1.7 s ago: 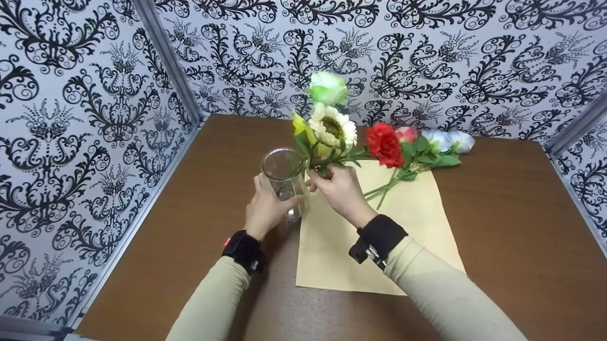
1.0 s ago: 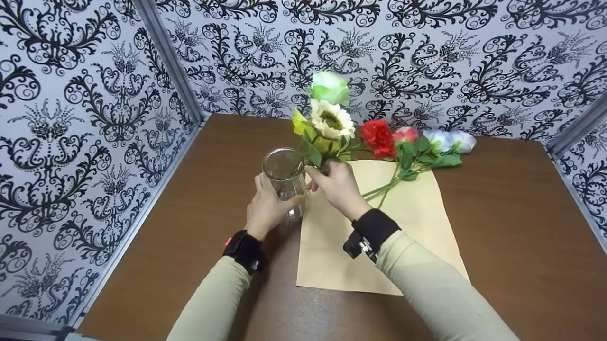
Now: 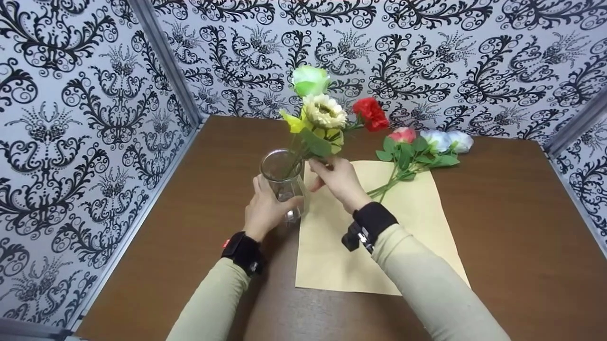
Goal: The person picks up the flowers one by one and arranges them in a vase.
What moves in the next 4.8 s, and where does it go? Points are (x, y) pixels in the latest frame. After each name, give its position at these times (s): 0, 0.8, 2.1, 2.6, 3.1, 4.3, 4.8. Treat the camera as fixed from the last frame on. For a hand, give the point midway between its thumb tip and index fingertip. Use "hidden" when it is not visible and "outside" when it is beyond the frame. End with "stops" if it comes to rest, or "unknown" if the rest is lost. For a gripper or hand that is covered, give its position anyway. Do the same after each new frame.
red carnation: (365, 117) (369, 131) stops
right hand: (311, 165) (351, 177) (393, 198) (391, 201) (397, 208) (411, 185) (401, 193)

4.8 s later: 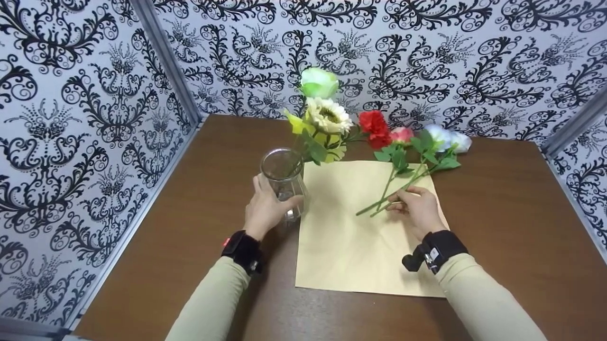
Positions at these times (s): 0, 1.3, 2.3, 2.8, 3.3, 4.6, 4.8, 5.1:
pale blue rose: (432, 146) (458, 190) (466, 198) (474, 200) (468, 181) (499, 164) (502, 161) (507, 156)
right hand: (401, 192) (398, 217) (437, 208) (441, 209) (453, 201) (454, 183) (454, 180) (455, 175)

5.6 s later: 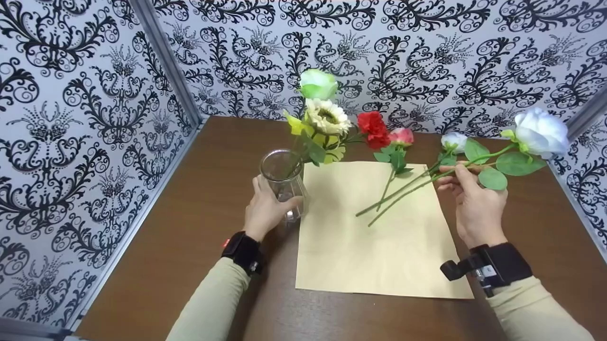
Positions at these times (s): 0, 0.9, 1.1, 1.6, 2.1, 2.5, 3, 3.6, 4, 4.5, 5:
pale blue rose: (515, 145) (538, 131) (540, 127) (526, 120) (500, 110) (474, 111) (448, 115) (411, 125) (390, 135) (380, 144) (372, 149)
right hand: (457, 165) (463, 144) (461, 139) (446, 132) (422, 125) (402, 125) (381, 131) (352, 144) (337, 155) (329, 162) (322, 166)

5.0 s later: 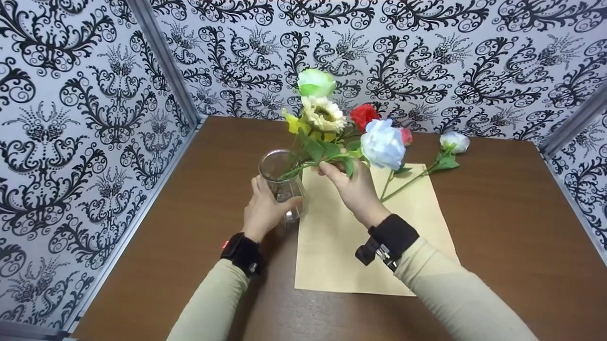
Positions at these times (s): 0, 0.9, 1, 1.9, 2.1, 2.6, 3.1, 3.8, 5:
pale blue rose: (372, 149) (357, 145) (356, 143) (348, 127) (348, 133) (347, 138) stops
white rose: (448, 151) (448, 151) (448, 151) (448, 151) (448, 151) (448, 151) (448, 151) (448, 151) (459, 157)
right hand: (321, 166) (313, 166) (314, 166) (312, 160) (321, 165) (346, 174) (387, 184) (411, 196) (411, 202)

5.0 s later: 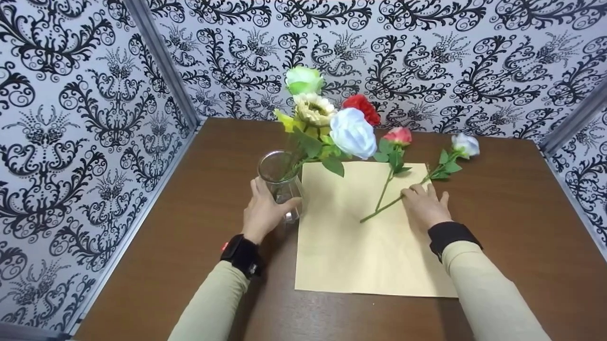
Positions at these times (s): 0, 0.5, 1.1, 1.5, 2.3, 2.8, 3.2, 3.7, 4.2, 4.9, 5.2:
white rose: (455, 156) (463, 162) (497, 196) (478, 195) (438, 202) (439, 202) (440, 201) (440, 201) (443, 200) (450, 203) (454, 202)
right hand: (411, 201) (413, 211) (413, 213) (399, 215) (371, 249) (387, 225) (406, 226) (405, 234) (407, 233) (411, 233) (415, 231)

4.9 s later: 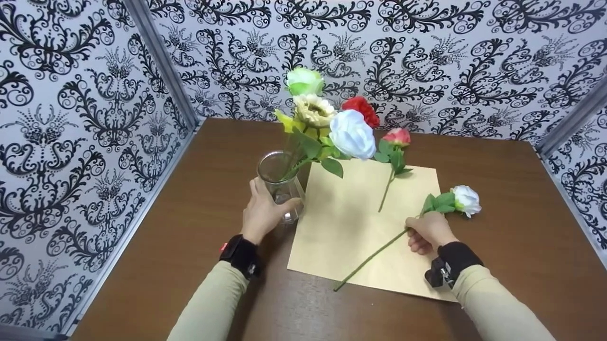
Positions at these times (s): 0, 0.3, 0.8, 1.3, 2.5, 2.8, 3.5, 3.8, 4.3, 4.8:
white rose: (449, 204) (452, 202) (456, 202) (453, 194) (500, 159) (515, 155) (516, 140) (506, 131) (493, 121) (470, 132)
right hand: (409, 233) (414, 232) (418, 227) (423, 217) (438, 178) (444, 168) (434, 153) (422, 146) (398, 139) (376, 153)

